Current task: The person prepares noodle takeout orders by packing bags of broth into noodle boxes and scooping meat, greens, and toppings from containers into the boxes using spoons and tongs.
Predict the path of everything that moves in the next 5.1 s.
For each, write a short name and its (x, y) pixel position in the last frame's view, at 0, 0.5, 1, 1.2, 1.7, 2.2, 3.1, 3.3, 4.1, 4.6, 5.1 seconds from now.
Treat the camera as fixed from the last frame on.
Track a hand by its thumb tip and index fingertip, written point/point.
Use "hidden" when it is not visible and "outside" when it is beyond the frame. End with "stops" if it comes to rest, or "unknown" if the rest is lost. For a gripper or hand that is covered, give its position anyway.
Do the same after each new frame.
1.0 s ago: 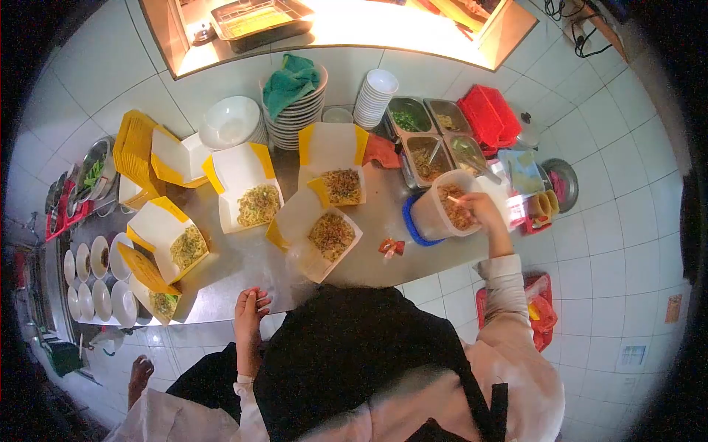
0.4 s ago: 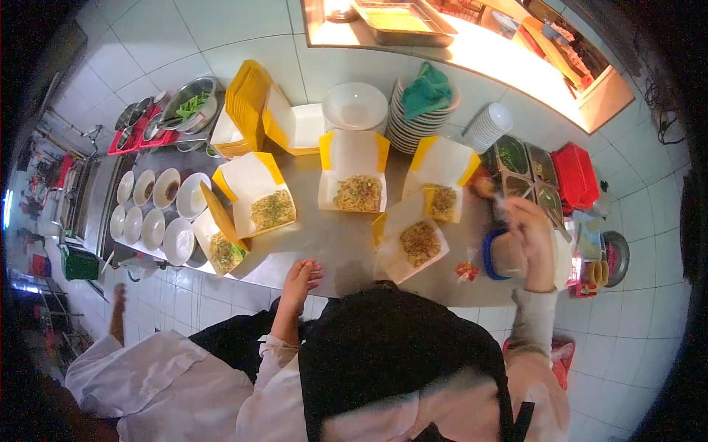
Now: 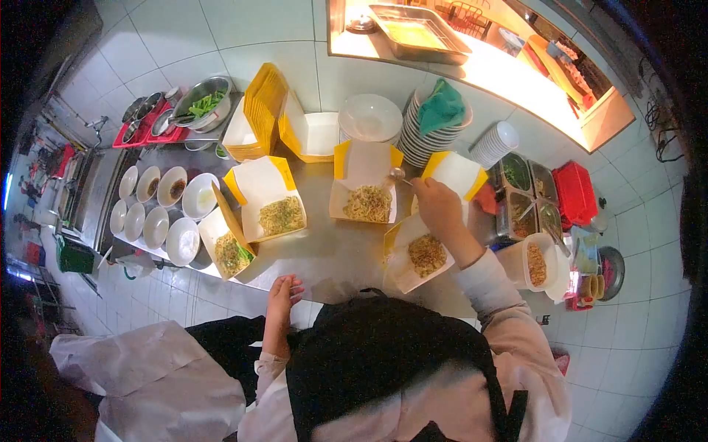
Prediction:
small metal spoon: (403, 178) (519, 186) (522, 254) (532, 262) (547, 271) (544, 256) (287, 194) (320, 177) (486, 237) (543, 261) (535, 250)
yellow takeout box of noodles with greens: (227, 245) (227, 245) (227, 245) (227, 245) (227, 245) (227, 245) (232, 243) (232, 247) (268, 256) (266, 258) (255, 252)
left hand: (288, 278)/(295, 276) (327, 277)/(334, 279) (527, 287)/(520, 266) (532, 289)/(523, 265) (496, 276)/(494, 260) (286, 258)/(297, 249) (225, 277)/(224, 277) (233, 276)/(230, 275) (288, 287)/(293, 287) (293, 276)/(298, 267) (267, 278)/(281, 278)
right hand: (421, 193)/(422, 189) (530, 202)/(524, 206) (528, 262)/(527, 264) (536, 264)/(534, 267) (553, 274)/(550, 278) (553, 251)/(550, 245) (300, 204)/(301, 199) (340, 192)/(331, 196) (530, 257)/(530, 255) (550, 265)/(546, 267) (547, 263)/(543, 258)

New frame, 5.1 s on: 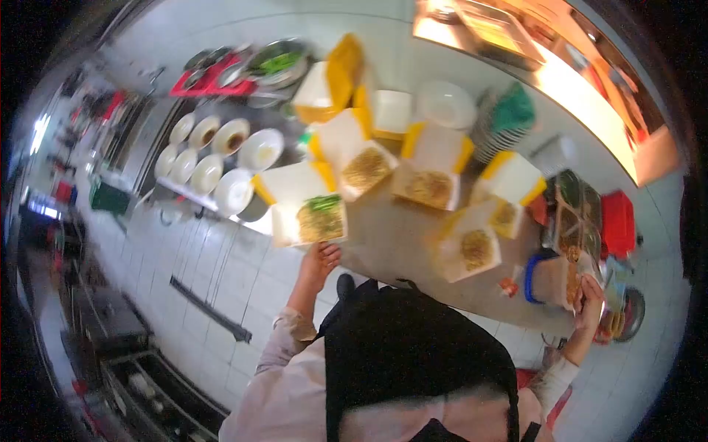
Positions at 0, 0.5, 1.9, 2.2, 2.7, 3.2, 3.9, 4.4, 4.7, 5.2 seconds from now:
small metal spoon: (576, 265) (349, 216) hidden (577, 291) (583, 278) hidden hidden hidden hidden hidden
yellow takeout box of noodles with broth bag: (467, 246) (467, 246) (467, 246) (467, 246) (467, 246) (468, 245) (435, 234) (427, 230) stops
left hand: (316, 241)/(329, 244) (264, 253)/(273, 252) unknown
right hand: (585, 280)/(582, 274) (361, 229)/(362, 221) unknown

